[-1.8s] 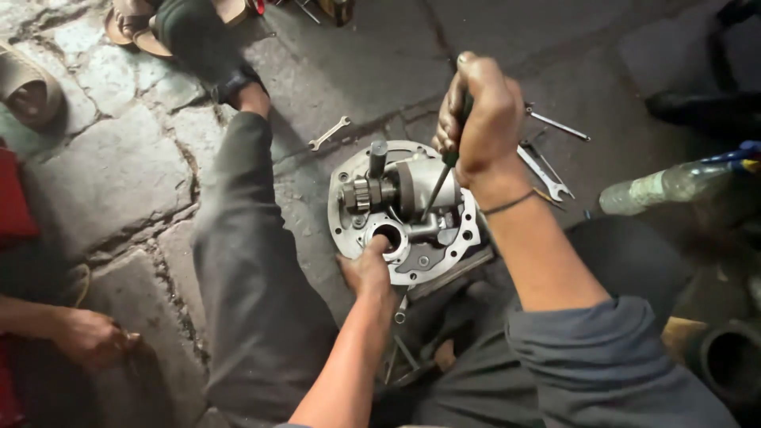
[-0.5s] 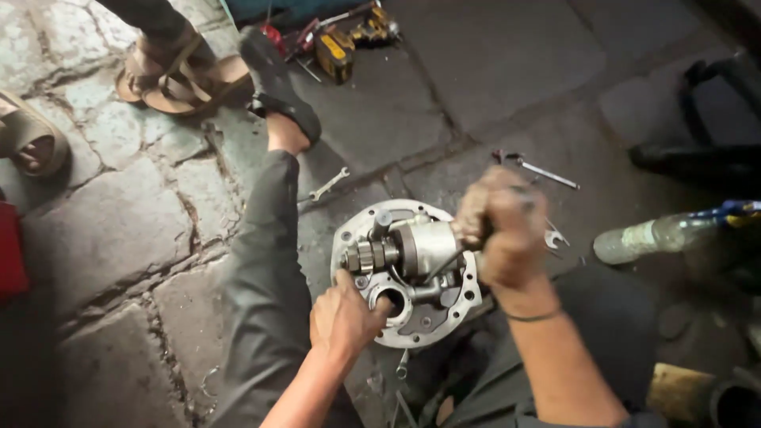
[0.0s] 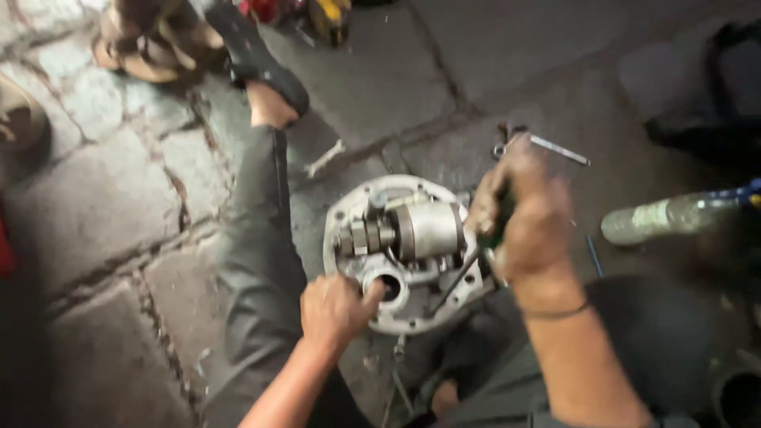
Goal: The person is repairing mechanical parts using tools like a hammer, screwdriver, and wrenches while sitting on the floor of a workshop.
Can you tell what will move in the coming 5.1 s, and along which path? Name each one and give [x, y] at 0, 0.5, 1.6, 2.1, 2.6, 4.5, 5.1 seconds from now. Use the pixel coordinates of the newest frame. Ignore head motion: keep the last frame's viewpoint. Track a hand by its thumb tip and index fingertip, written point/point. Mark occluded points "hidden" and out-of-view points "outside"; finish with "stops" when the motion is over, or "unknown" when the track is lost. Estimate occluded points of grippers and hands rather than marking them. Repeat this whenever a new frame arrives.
large green-handled flat screwdriver: [478, 252] [417, 227] [521, 187] hidden hidden hidden [527, 220]
left hand: [379, 284]/[352, 300] [381, 275]/[356, 287] [366, 263]/[336, 276] [333, 179]/[303, 173] [281, 114]/[265, 94] [238, 62]/[229, 56] [405, 287]/[360, 275]
right hand: [527, 143]/[506, 183] [376, 202]/[384, 184] [487, 165]/[503, 148] unknown

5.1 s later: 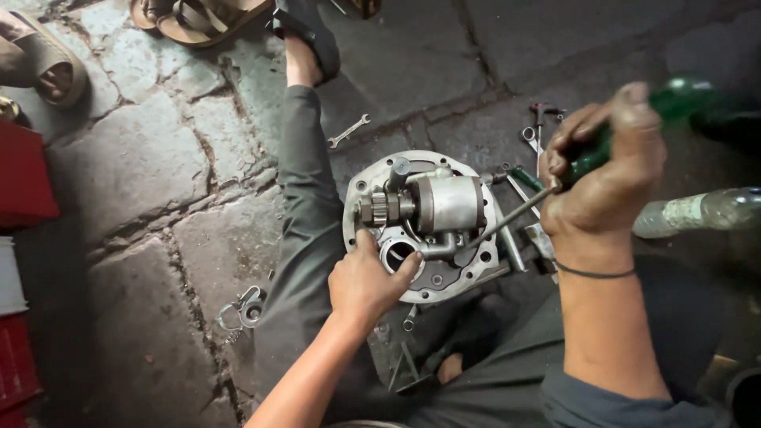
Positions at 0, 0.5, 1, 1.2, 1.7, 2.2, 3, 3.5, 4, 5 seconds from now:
large green-handled flat screwdriver: [554, 187] [478, 189] [475, 194] [474, 194] [626, 259] [561, 329] [534, 315] [471, 305] [529, 308] [494, 303]
left hand: [418, 257]/[373, 242] [399, 256]/[363, 258] [394, 255]/[377, 263] [392, 258]/[374, 267] [400, 246]/[349, 179] [397, 246]/[379, 175] [400, 248]/[379, 189] [397, 243]/[379, 184] [398, 246]/[381, 189] [394, 247]/[383, 189]
right hand: [650, 95]/[596, 150] [442, 181]/[481, 181] [433, 191]/[479, 180] [436, 191]/[476, 180] [660, 299]/[642, 282] [597, 372]/[597, 339] [552, 336]/[575, 320] [479, 320]/[499, 319] [537, 325]/[566, 324] [504, 325]/[523, 328]

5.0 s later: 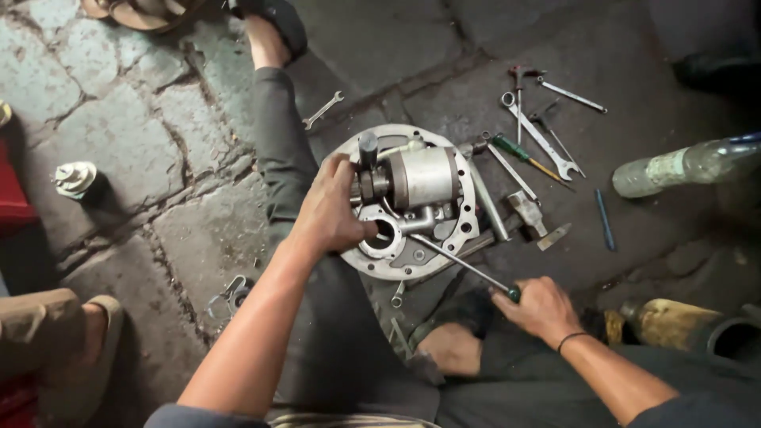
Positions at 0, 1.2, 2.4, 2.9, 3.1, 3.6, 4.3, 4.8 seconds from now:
large green-handled flat screwdriver: [482, 275] [490, 210] [456, 175] [455, 172] [456, 170] [458, 175] [468, 174] [471, 200]
round flanged aluminium housing: [380, 234] [374, 239] [378, 238] [393, 234] [397, 232] [404, 229] [305, 239] [355, 285]
left hand: [370, 230]/[353, 171] [368, 238]/[346, 240] [373, 241]/[352, 208] [405, 249]/[382, 204] [417, 249]/[398, 204] [419, 238]/[390, 207] [313, 242]/[298, 213] [339, 248]/[371, 251]
right hand: [493, 296]/[512, 297] [487, 248]/[493, 243] [437, 200]/[455, 187] [438, 194]/[457, 182] [439, 195]/[457, 183] [439, 196]/[461, 183] [444, 196]/[465, 182] [450, 223]/[454, 213]

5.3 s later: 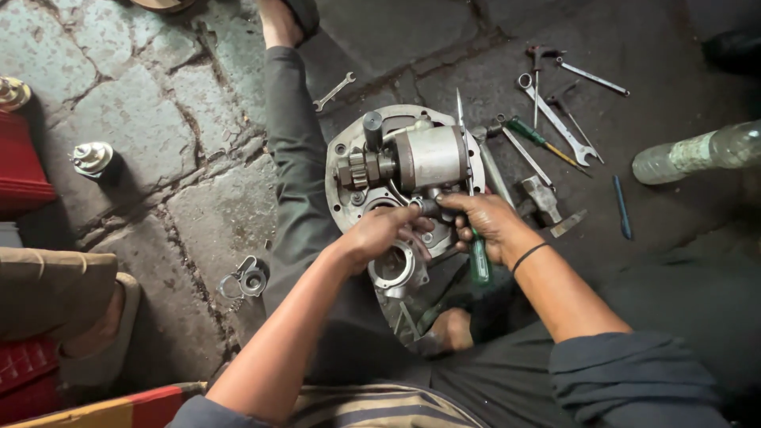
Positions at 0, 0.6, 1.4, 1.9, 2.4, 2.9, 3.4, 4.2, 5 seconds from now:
large green-handled flat screwdriver: [471, 190] [473, 188] [507, 213] hidden hidden hidden hidden hidden hidden
round flanged aluminium housing: [397, 264] [404, 253] [395, 261] [385, 254] [383, 251] [387, 241] [387, 244] stops
small metal elbow pipe: [426, 207] [426, 207] [429, 208] [426, 212] [443, 207] [444, 201] [439, 204] [446, 204] [437, 206]
left hand: [418, 210]/[428, 231] [417, 208]/[430, 229] [404, 214]/[415, 224] [388, 215]/[402, 218] [390, 211]/[399, 218] [391, 198]/[401, 212] [388, 199]/[402, 209] [387, 199]/[401, 208] [393, 203]/[404, 211]
right hand: [443, 199]/[451, 211] [442, 202]/[453, 213] [502, 221]/[508, 224] [407, 222]/[432, 200] [424, 207]/[446, 199] [425, 203]/[445, 198] [425, 202]/[445, 199] [427, 206]/[450, 200] [452, 217]/[447, 196]

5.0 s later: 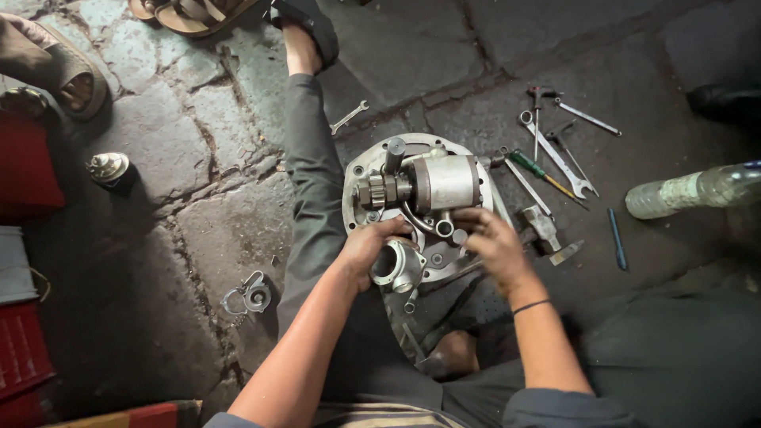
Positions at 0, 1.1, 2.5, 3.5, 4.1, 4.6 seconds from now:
round flanged aluminium housing: [396, 265] [424, 277] [396, 290] [383, 256] [446, 90] [446, 111]
left hand: [403, 222]/[413, 230] [446, 234]/[443, 253] [418, 248]/[420, 252] [392, 205]/[395, 209] [472, 95]/[437, 66] [475, 120]/[436, 86]
right hand: [460, 238]/[455, 218] [469, 222]/[500, 193] [436, 227]/[487, 186] [437, 229]/[449, 219] [432, 247]/[430, 224] [418, 246]/[437, 226]

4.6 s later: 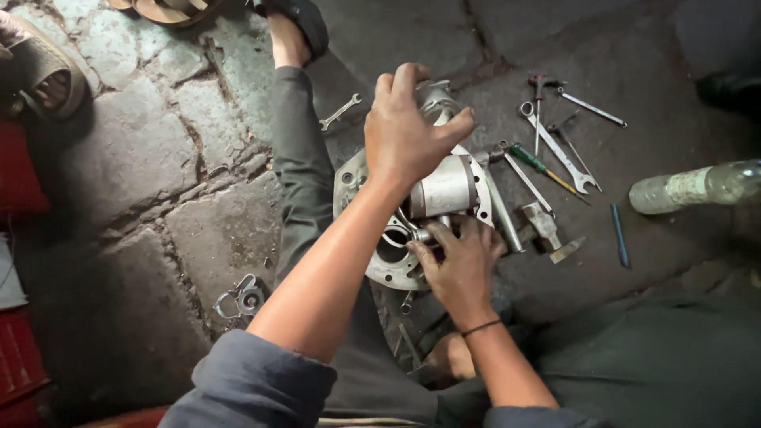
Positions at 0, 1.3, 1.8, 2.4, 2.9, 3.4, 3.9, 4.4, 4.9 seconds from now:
round flanged aluminium housing: [435, 107] [431, 96] [541, 210] [511, 208] [510, 216] stops
small metal elbow pipe: [428, 234] [430, 230] [440, 226] [426, 235] [450, 237] [424, 237] [428, 237] [416, 238] [420, 239]
left hand: [466, 116]/[425, 80] [463, 104]/[418, 71] [464, 238]/[438, 219] [453, 232]/[428, 242] [472, 237]/[447, 241] [448, 228]/[427, 247] [448, 228]/[426, 249] [436, 227]/[422, 245] [434, 228]/[420, 245]
right hand: [410, 248]/[430, 227] [500, 218]/[496, 208] [573, 194]/[532, 186] [510, 199]/[522, 206] [500, 203]/[517, 214] stops

